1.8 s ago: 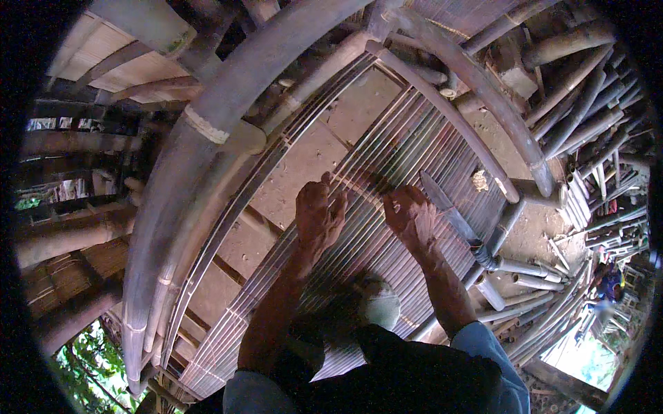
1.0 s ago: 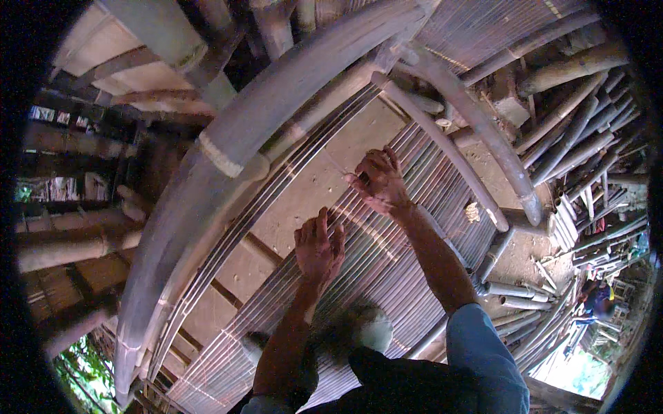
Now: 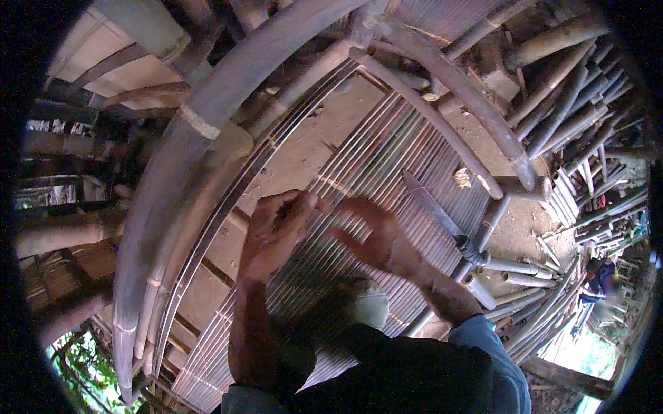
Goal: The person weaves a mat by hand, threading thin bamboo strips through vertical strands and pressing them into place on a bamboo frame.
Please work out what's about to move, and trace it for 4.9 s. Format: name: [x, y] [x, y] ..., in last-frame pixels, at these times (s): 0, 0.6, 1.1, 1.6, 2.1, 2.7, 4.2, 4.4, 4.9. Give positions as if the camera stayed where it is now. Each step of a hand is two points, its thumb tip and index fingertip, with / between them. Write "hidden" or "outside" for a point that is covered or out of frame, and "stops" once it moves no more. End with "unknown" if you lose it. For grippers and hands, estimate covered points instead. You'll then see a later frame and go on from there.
thin orange binding string: [327, 210] [278, 173] [309, 142] [355, 166] [371, 203] [346, 175] [341, 208] hidden hidden
left hand: [311, 200]/[317, 208] [230, 211]/[224, 210] [319, 152]/[318, 154] [307, 153]/[311, 151] [317, 142]/[330, 149] [327, 152]/[336, 157] [316, 173]/[309, 170] [287, 185]/[283, 177] [140, 256]/[100, 221]
right hand: [336, 236]/[337, 205] [367, 134]/[361, 122] [333, 147]/[324, 136] [424, 193]/[420, 188] [415, 253]/[418, 239] [361, 169]/[363, 164] [374, 257]/[376, 248] [455, 196]/[461, 191] [464, 179]/[465, 180]

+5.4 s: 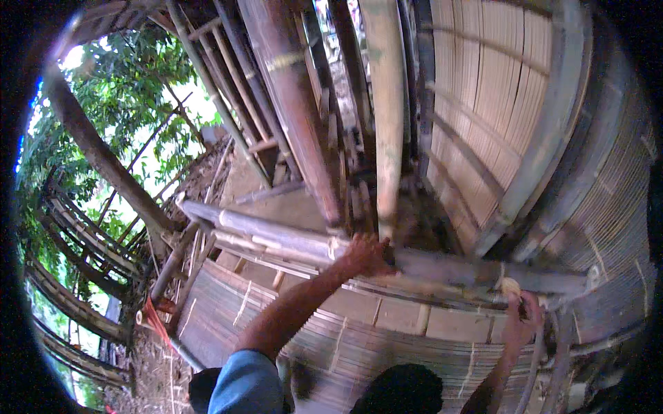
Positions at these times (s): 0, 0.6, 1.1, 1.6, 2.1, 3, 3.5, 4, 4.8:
yellow snack piece: [510, 288] [296, 348] [244, 387] hidden hidden hidden hidden hidden hidden
left hand: [392, 277]/[385, 239] [399, 270]/[400, 237] [394, 272]/[390, 245] [394, 273]/[386, 247] [391, 272]/[391, 237] [394, 271]/[388, 238] [392, 273]/[387, 243] [373, 266]/[383, 235] [339, 287]/[342, 276]
right hand: [512, 300]/[516, 298] [311, 347]/[306, 329] [249, 407]/[247, 397] outside outside outside outside/[299, 402] outside [431, 387]/[437, 377]

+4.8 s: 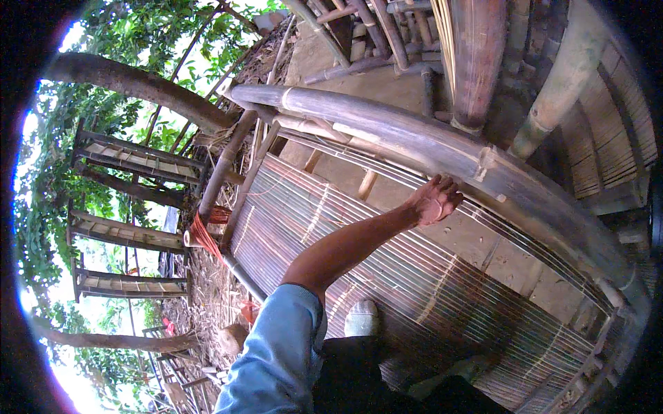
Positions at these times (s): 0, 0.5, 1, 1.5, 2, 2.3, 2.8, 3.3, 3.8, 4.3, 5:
long thin bamboo strip: [448, 199] [455, 214] [438, 218] [437, 220] [448, 262] [433, 256] [444, 258] [447, 265] [440, 273] [438, 277] [458, 249]
left hand: [449, 208]/[455, 194] [466, 224]/[453, 211] [459, 231]/[443, 224] [448, 231]/[442, 213] [421, 228]/[409, 222] [383, 205]/[387, 193] [401, 221]/[394, 216] [398, 222]/[392, 202] [431, 239]/[429, 236] [433, 243]/[430, 243] [432, 230]/[437, 223]
right hand: [504, 357]/[514, 348] [503, 372]/[514, 353] [538, 272]/[544, 269] [547, 281]/[555, 276] [554, 300]/[555, 306] [546, 299]/[553, 297] [532, 299]/[536, 305] [539, 301]/[542, 300] [531, 301]/[536, 302] [533, 303]/[537, 308] [544, 335]/[558, 336]

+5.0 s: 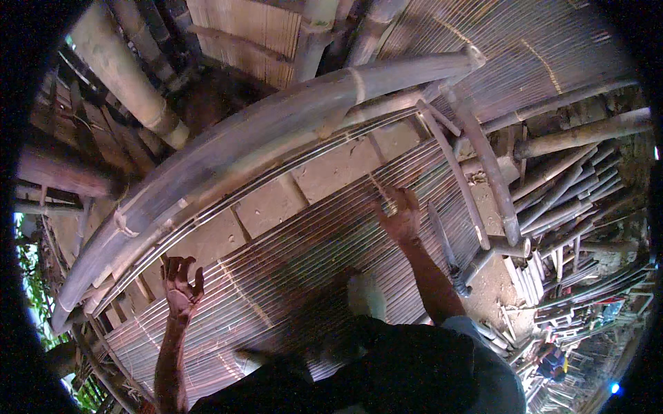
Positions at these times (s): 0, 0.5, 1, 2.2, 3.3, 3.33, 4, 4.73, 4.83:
thin orange binding string: hidden hidden hidden [381, 170] [397, 230] [401, 231] hidden hidden hidden
left hand: [198, 271]/[193, 264] [323, 228]/[323, 216] [400, 214]/[395, 200] [371, 167]/[363, 157] [423, 310]/[415, 307] [423, 309]/[415, 306] [232, 290]/[222, 292] [268, 288]/[261, 280] [265, 282]/[260, 274]
right hand: [374, 204]/[387, 188] [397, 186]/[398, 179] [408, 220]/[409, 211] [385, 157]/[386, 156] [405, 270]/[406, 258] [402, 269]/[409, 259] [307, 239]/[305, 229] [275, 267]/[277, 261] [277, 291]/[280, 287]

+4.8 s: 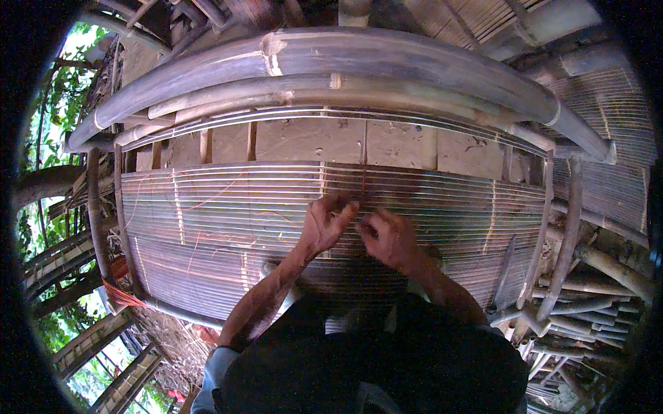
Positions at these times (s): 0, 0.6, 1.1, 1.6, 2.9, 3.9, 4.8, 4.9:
thin orange binding string: [360, 209] [285, 202] [308, 233] [315, 243] [394, 147] [361, 204] [362, 213] [363, 213]
left hand: [356, 212]/[351, 200] [239, 220]/[243, 216] [205, 340]/[208, 333] [195, 279]/[212, 294] [345, 134]/[342, 120] [333, 267]/[340, 271] [265, 283]/[276, 298] [256, 286]/[271, 297]
right hand: [361, 227]/[366, 225] [395, 186]/[397, 176] [341, 202]/[343, 184] [327, 231]/[344, 230] [452, 152]/[441, 158] [370, 147]/[368, 143] [364, 152]/[367, 163] [367, 146]/[362, 156]

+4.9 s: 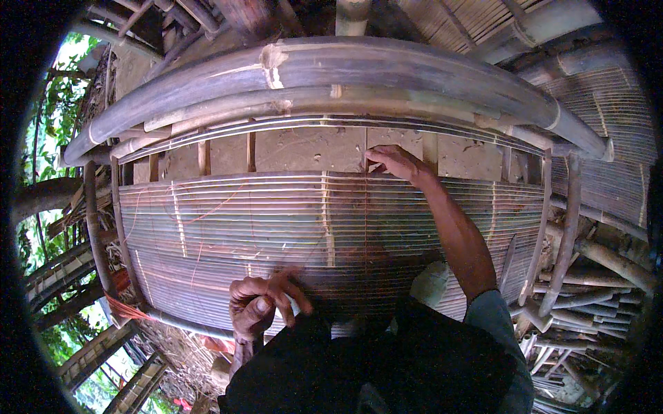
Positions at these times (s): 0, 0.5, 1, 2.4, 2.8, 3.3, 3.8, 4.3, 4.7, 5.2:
thin orange binding string: [366, 223] [364, 218] [365, 217] [364, 219] [362, 200] hidden hidden hidden hidden hidden
thin orange binding string: [218, 206] [218, 206] [218, 206] [218, 206] [218, 206] [218, 206] [210, 218] [235, 233] [117, 240] [217, 228]
left hand: [265, 302]/[280, 311] [288, 263]/[290, 276] [238, 266]/[248, 282] [290, 300]/[288, 320] [292, 301]/[291, 316] [238, 321]/[233, 317] [240, 202]/[226, 188] [210, 231]/[214, 222] [122, 234]/[124, 222] [252, 158]/[246, 155]
right hand: [366, 152]/[361, 163] [371, 165]/[366, 165] [373, 171]/[367, 169] [373, 180]/[379, 175] [338, 238]/[353, 227] [289, 192]/[297, 179] [282, 175]/[303, 175] [288, 168]/[310, 168] [283, 152]/[288, 148] [273, 163]/[274, 163]

